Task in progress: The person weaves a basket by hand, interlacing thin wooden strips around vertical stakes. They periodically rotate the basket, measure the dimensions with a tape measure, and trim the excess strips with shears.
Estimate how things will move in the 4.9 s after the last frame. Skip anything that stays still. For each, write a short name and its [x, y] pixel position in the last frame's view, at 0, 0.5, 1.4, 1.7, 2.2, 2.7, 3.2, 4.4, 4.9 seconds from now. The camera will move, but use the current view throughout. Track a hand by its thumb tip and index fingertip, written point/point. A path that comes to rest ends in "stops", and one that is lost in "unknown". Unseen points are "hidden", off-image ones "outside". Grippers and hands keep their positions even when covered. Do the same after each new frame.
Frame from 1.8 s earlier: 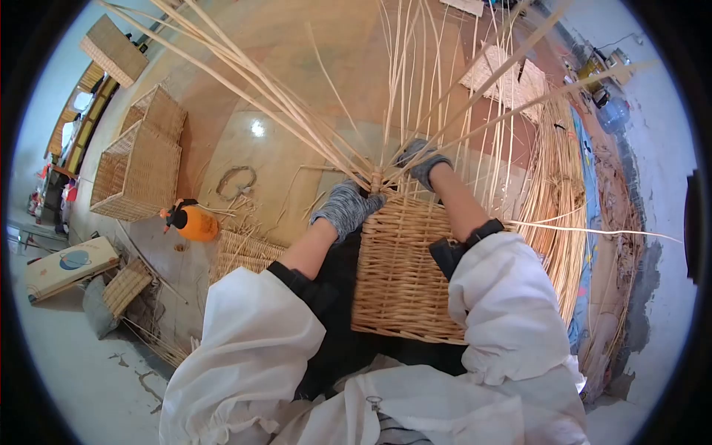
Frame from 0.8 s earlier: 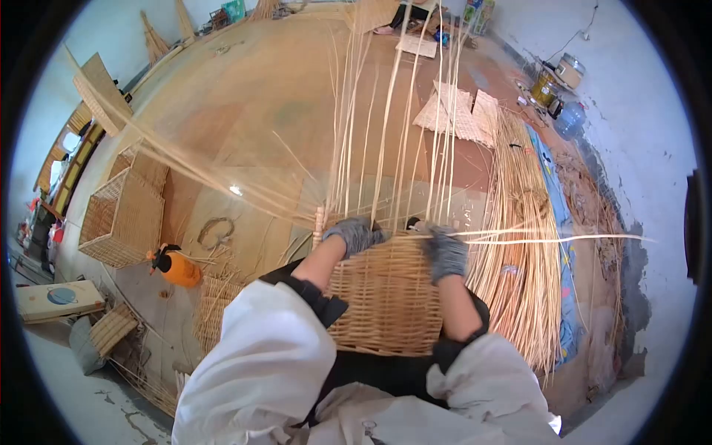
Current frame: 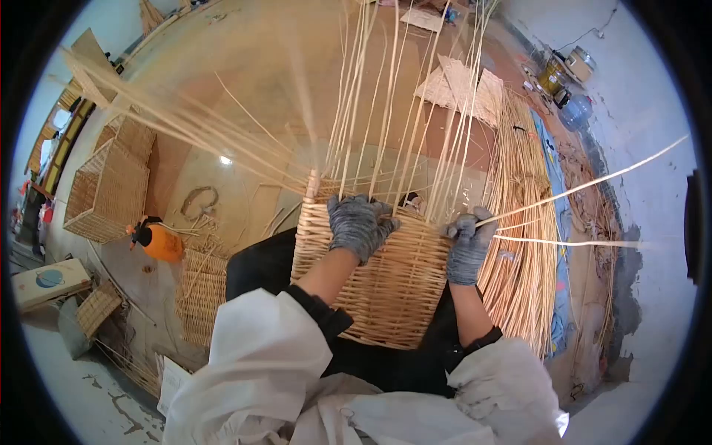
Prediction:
woven wicker basket with upright stakes: [373, 273] [376, 268] [381, 261] [381, 255] [392, 264] [381, 271] [372, 272] [374, 264] [377, 268]
left hand: [394, 224]/[383, 206] [443, 214]/[429, 210] [483, 235]/[478, 207] [515, 245]/[513, 240] [441, 165]/[441, 160] [316, 229]/[302, 217] [337, 220]/[319, 190] [342, 217]/[330, 194] [347, 215]/[345, 193]
right hand: [465, 209]/[469, 203] [491, 208]/[493, 204] [523, 245]/[515, 235] [455, 206]/[452, 206] [453, 216]/[454, 223] [462, 217]/[460, 214] [447, 180]/[448, 163] [426, 225]/[424, 212] [423, 180]/[416, 184]

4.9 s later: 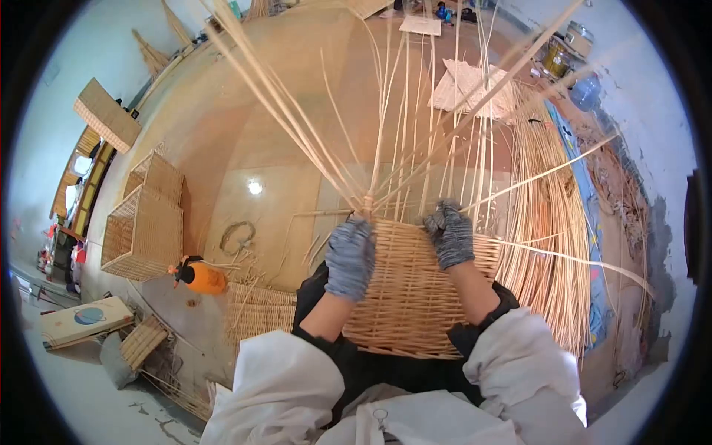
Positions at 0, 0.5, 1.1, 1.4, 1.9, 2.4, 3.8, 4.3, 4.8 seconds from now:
woven wicker basket with upright stakes: [412, 287] [418, 288] [425, 284] [425, 282] [415, 280] [388, 285] [417, 279] [419, 279] [422, 290]
left hand: [379, 241]/[376, 222] [419, 246]/[397, 217] [444, 200]/[427, 195] [448, 214]/[425, 214] [380, 232]/[355, 208] [372, 235]/[352, 211] [371, 209]/[356, 209] [434, 231]/[420, 207] [452, 239]/[427, 210]
right hand: [445, 200]/[439, 204] [423, 172]/[425, 163] [495, 224]/[496, 221] [466, 151]/[469, 141] [511, 228]/[508, 237] [349, 205]/[346, 193] [447, 181]/[440, 181] [453, 187]/[452, 177] [431, 163]/[432, 149]

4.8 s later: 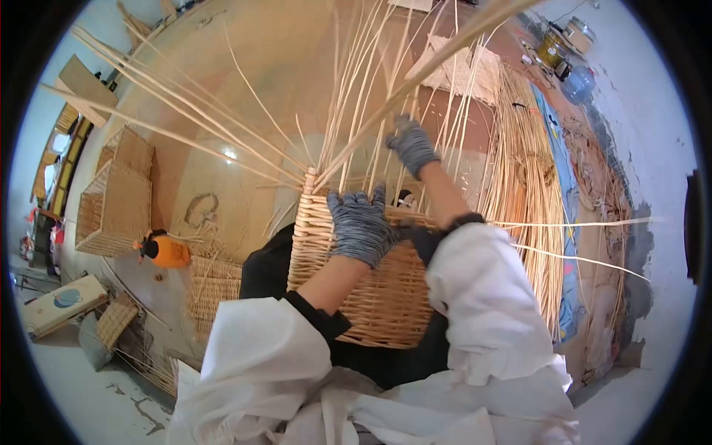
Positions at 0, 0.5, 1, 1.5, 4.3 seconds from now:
woven wicker basket with upright stakes: [367, 276] [387, 265] [369, 248] [365, 243] [362, 256]
left hand: [404, 223]/[378, 189] [426, 169]/[422, 165] [461, 233]/[435, 209] [499, 227]/[491, 226] [373, 193]/[352, 174]
right hand: [389, 137]/[392, 123] [492, 205]/[492, 208] [498, 213]/[493, 211] [476, 190]/[469, 180] [439, 187]/[436, 187]

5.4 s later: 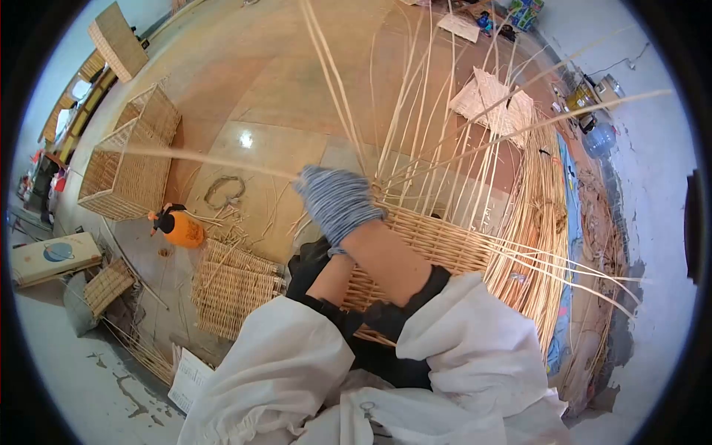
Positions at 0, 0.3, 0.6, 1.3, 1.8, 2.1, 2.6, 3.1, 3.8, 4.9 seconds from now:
woven wicker basket with upright stakes: [417, 261] [406, 275] [413, 271] [417, 278] [420, 277] [414, 266] [405, 269] [410, 266] [417, 277] [396, 271]
left hand: [381, 210]/[368, 193] [382, 212]/[371, 201] [395, 199]/[386, 180] [451, 266]/[445, 223] [474, 240]/[468, 207] [491, 263]/[482, 232] [378, 214]/[367, 193] [380, 209]/[370, 190] [433, 227]/[417, 202] [387, 210]/[370, 190]
right hand: [315, 194]/[311, 183] [448, 218]/[445, 217] [440, 178]/[440, 179] [480, 224]/[481, 220] [513, 226]/[508, 223] [505, 240]/[514, 237] [394, 195]/[395, 194] [450, 206]/[440, 200] [429, 166]/[435, 155] [378, 177]/[371, 166]

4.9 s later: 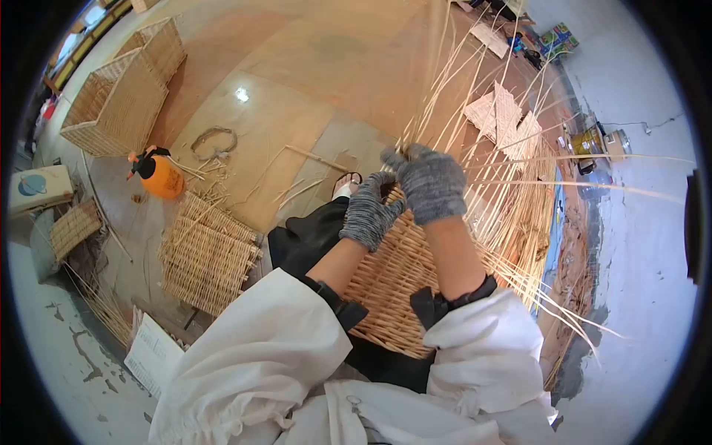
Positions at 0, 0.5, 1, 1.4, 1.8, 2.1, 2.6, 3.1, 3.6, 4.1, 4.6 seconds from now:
woven wicker basket with upright stakes: [400, 273] [405, 278] [417, 274] [411, 276] [414, 276] [421, 278] [429, 272] [419, 260] [441, 273] [435, 276] [397, 301]
left hand: [405, 207]/[391, 180] [405, 206]/[393, 182] [422, 214]/[420, 190] [426, 215]/[418, 186] [436, 243]/[441, 215] [456, 241]/[448, 213] [500, 247]/[492, 220] [496, 261]/[494, 250] [483, 222]/[477, 219] [407, 198]/[401, 187] [386, 274]/[372, 241]
right hand: [414, 173]/[408, 159] [445, 198]/[445, 186] [454, 157]/[452, 154] [444, 150]/[444, 141] [472, 228]/[472, 227] [491, 186]/[494, 182] [524, 236]/[521, 228] [538, 255]/[536, 245] [493, 264]/[497, 242] [488, 279]/[495, 274] [446, 311]/[454, 310]

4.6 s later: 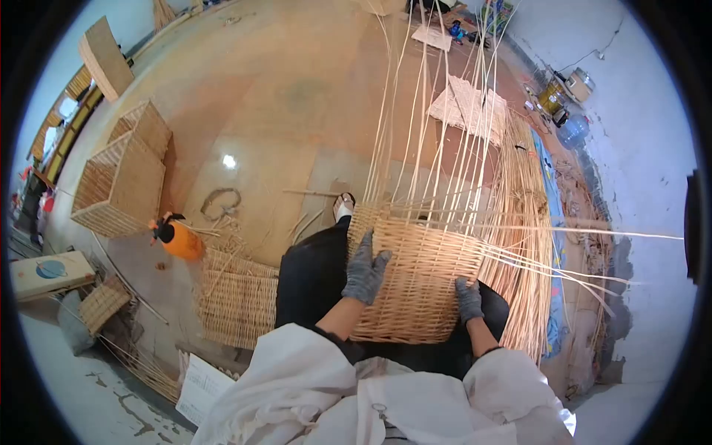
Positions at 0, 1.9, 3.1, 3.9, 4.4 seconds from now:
woven wicker basket with upright stakes: [409, 278] [420, 274] [399, 268] [412, 266] [412, 262]
left hand: [389, 252]/[370, 231] [428, 248]/[420, 219] [387, 229]/[386, 216] [443, 247]/[438, 216] [477, 255]/[471, 231]
right hand: [458, 278]/[467, 277] [471, 206]/[470, 204] [432, 225]/[433, 220] [457, 197]/[458, 194] [494, 229]/[491, 231]

